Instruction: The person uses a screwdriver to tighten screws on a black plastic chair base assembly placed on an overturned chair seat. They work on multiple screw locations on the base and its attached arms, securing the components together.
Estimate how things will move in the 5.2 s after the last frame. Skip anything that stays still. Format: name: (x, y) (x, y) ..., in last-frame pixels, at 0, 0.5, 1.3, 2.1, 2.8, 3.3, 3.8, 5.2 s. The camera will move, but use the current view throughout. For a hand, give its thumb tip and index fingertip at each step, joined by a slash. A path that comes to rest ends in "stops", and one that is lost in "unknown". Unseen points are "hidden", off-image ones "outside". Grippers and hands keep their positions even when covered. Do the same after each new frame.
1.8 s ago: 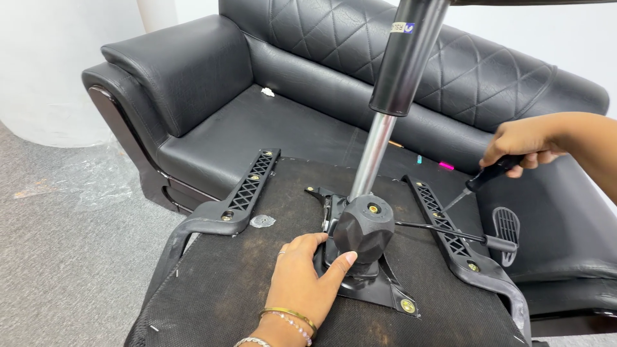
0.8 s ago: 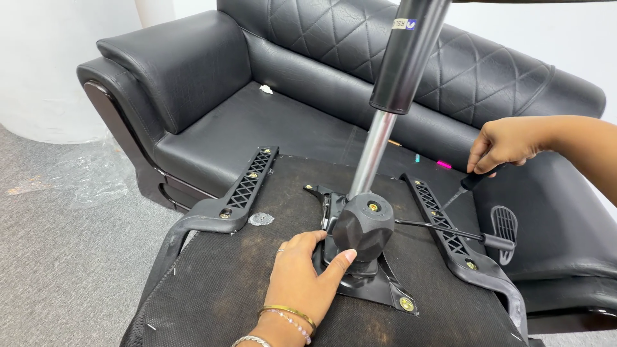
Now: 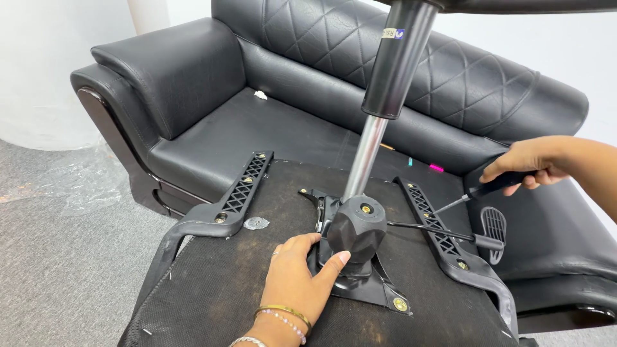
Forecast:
black-handled screwdriver: (484, 189) (465, 184) (474, 179) (469, 184) (466, 178) (466, 177) (482, 183) (493, 254)
left hand: (346, 256)/(317, 235) (346, 257)/(315, 236) (346, 256)/(316, 236) (346, 256)/(315, 235) (346, 255)/(315, 233) (348, 256)/(317, 234) (347, 255)/(317, 234) (289, 253)/(303, 227)
right hand: (488, 181)/(502, 185) (469, 177)/(472, 177) (477, 167)/(494, 172) (480, 186)/(472, 180) (469, 173)/(470, 173) (466, 169)/(477, 170) (484, 173)/(498, 180) (523, 263)/(510, 246)

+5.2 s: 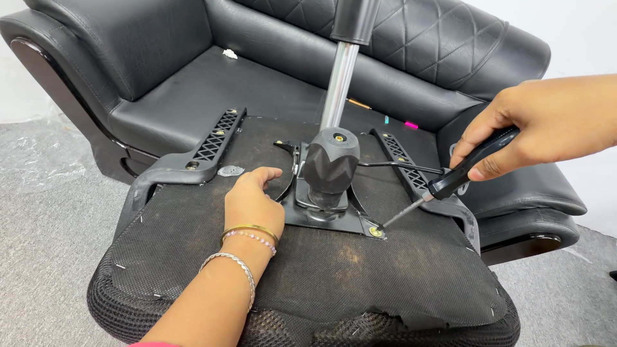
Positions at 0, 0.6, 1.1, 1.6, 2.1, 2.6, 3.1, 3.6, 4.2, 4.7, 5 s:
black-handled screwdriver: (451, 180) (429, 169) (430, 166) (373, 152) (312, 160) (309, 156) (295, 147) (294, 146) (299, 149) (313, 154) (315, 143)
left hand: (265, 200)/(278, 174) (262, 203)/(276, 178) (259, 202)/(271, 178) (244, 170)/(253, 173) (241, 166)/(254, 172) (241, 167)/(255, 172) (241, 168)/(255, 174) (242, 168)/(256, 172) (244, 168)/(257, 173) (294, 173)/(301, 180) (301, 186)/(305, 186)
right hand: (476, 182)/(466, 172) (440, 158)/(449, 157) (430, 151)/(469, 150) (403, 141)/(403, 138) (330, 160)/(314, 145) (331, 154)/(312, 138) (318, 143)/(289, 138) (327, 135)/(289, 144) (324, 143)/(296, 139) (330, 155)/(310, 141) (329, 114)/(323, 112)

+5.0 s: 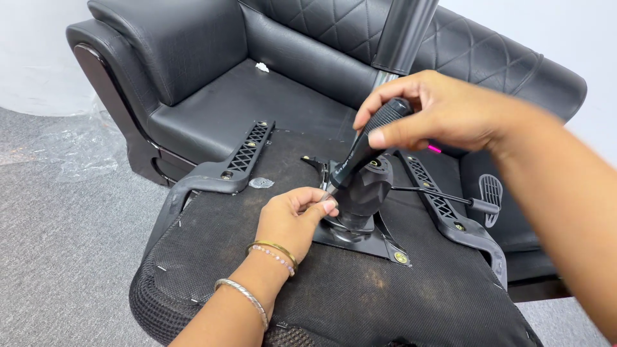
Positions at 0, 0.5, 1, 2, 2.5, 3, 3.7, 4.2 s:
black-handled screwdriver: (351, 165) (350, 167) (345, 171) (396, 132) (393, 158) (358, 210) (345, 229) (373, 246)
left hand: (332, 204)/(335, 204) (329, 209)/(332, 205) (328, 209)/(332, 204) (317, 203)/(318, 193) (316, 203)/(331, 195) (318, 187)/(330, 198) (330, 193)/(331, 203) (349, 222)/(357, 226)
right hand: (371, 140)/(363, 136) (386, 61)/(403, 112) (387, 62)/(393, 110) (465, 18)/(470, 70) (444, 123)/(452, 111) (388, 261)/(389, 224) (368, 309)/(361, 279) (386, 288)/(379, 243)

